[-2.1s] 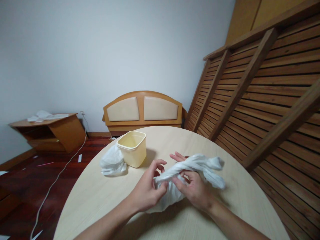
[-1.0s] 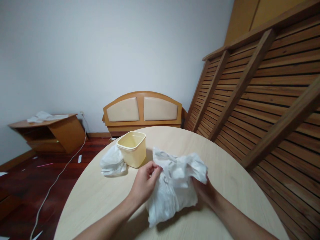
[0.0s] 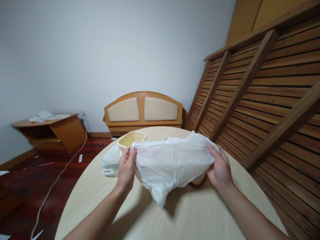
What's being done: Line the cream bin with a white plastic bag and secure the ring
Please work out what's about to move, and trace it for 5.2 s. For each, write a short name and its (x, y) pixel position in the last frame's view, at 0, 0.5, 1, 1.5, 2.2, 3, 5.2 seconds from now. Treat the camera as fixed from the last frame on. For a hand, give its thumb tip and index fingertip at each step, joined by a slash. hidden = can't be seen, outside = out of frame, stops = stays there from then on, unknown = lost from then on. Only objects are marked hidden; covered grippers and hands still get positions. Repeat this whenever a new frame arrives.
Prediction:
white plastic bag: (171, 164) (170, 164) (172, 166) (176, 190) (179, 194) (193, 177) (169, 122)
cream plastic bin: (131, 141) (131, 141) (131, 141) (131, 141) (131, 141) (131, 141) (149, 165)
left hand: (138, 148)/(138, 146) (129, 150)/(136, 141) (147, 153)/(135, 137) (163, 173)/(169, 163) (173, 185)/(181, 180) (161, 183)/(157, 177) (147, 162)/(147, 161)
right hand: (207, 145)/(213, 152) (211, 144)/(210, 138) (205, 146)/(208, 133) (178, 185)/(179, 149) (181, 165)/(179, 157) (230, 146)/(227, 151) (161, 103)/(155, 97)

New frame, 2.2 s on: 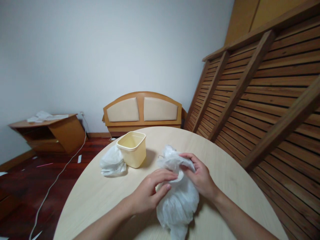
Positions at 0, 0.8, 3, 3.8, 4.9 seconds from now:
white plastic bag: (178, 193) (192, 177) (168, 122) (157, 143) (156, 147)
cream plastic bin: (133, 149) (133, 149) (150, 164) hidden (155, 170)
left hand: (171, 185)/(179, 179) (160, 183)/(156, 177) (146, 162)/(145, 161) unknown
right hand: (179, 165)/(178, 157) (228, 146)/(226, 151) (159, 103)/(153, 97) (159, 140)/(141, 130) (157, 128)/(159, 120)

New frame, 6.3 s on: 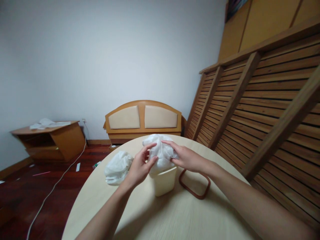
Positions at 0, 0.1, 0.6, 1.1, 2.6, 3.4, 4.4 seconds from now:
white plastic bag: (161, 152) (162, 152) (163, 165) (172, 202) (153, 174) (170, 166) (171, 155)
left hand: (160, 155)/(157, 144) (157, 154)/(156, 147) (131, 158)/(140, 153) (167, 212)/(165, 208) (155, 164)/(157, 148) (158, 138)/(161, 137) (148, 136)/(148, 137)
right hand: (170, 163)/(161, 141) (169, 163)/(164, 136) (199, 168)/(176, 145) (180, 216)/(179, 182) (159, 147)/(159, 135) (186, 139)/(182, 129) (186, 135)/(183, 125)

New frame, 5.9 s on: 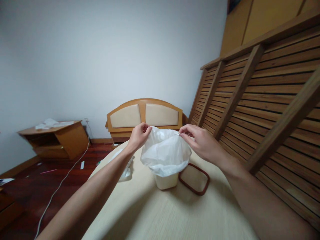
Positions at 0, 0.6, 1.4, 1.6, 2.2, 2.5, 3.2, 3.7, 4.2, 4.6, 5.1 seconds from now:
white plastic bag: (166, 152) (161, 173) (165, 173) (165, 175) (165, 178) (165, 179) (167, 182) (165, 183) (157, 189) (160, 188) (161, 191)
cream plastic bin: (166, 179) (166, 179) (166, 179) (166, 179) (166, 179) (166, 179) (163, 173) (161, 174) (153, 172) (156, 170) (154, 169)
left hand: (152, 129)/(151, 132) (160, 150)/(160, 148) (148, 157)/(152, 150) (155, 154)/(155, 150) (153, 155)/(153, 156) (158, 149)/(158, 154) (163, 188)/(144, 156) (158, 198)/(146, 159) (153, 190)/(155, 170) (146, 172)/(140, 155) (157, 177)/(137, 155)
right hand: (180, 135)/(178, 137) (172, 172)/(175, 175) (189, 147)/(189, 150) (172, 148)/(173, 141) (168, 152)/(170, 154) (161, 148)/(160, 153) (174, 168)/(170, 145) (168, 197)/(165, 167) (166, 197)/(166, 191) (169, 175)/(169, 159) (172, 177)/(173, 171)

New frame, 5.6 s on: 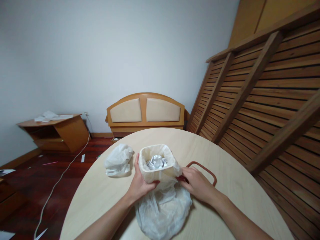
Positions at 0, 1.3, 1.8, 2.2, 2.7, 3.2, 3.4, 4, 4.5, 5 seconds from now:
white plastic bag: (162, 192) (163, 193) (165, 193) stops
cream plastic bin: (157, 169) (161, 169) (162, 170) (164, 171) (167, 172) stops
brown bin ring: (201, 177) (201, 177) (197, 176) (202, 163) (176, 147) (166, 157) (167, 158) stops
left hand: (158, 180)/(140, 153) (164, 182)/(159, 160) (165, 183)/(155, 157) unknown
right hand: (181, 179)/(181, 181) (164, 185)/(165, 161) (197, 171)/(193, 162) (211, 159)/(207, 155) (186, 142)/(181, 136) (178, 149)/(173, 144) (178, 149)/(174, 146) (177, 149)/(173, 146) (177, 149)/(171, 145) (177, 150)/(172, 148)

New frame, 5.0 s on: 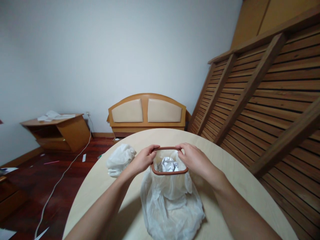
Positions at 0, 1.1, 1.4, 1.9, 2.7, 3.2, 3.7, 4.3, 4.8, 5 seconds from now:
white plastic bag: (170, 195) (174, 174) (162, 149) (138, 143) (135, 144) stops
cream plastic bin: (169, 174) (169, 155) (158, 139) (136, 139) (132, 138) stops
brown bin ring: (169, 161) (166, 141) (153, 128) (130, 131) stops
left hand: (157, 152)/(161, 147) (172, 148)/(167, 151) (159, 132)/(155, 136) (138, 134)/(134, 139) (170, 174)/(170, 166) (174, 178)/(174, 166) stops
right hand: (180, 151)/(175, 148) (184, 141)/(186, 136) (185, 142)/(187, 138) (182, 149)/(184, 145) (179, 173)/(179, 163) (177, 176)/(174, 164) (176, 175)/(174, 164) unknown

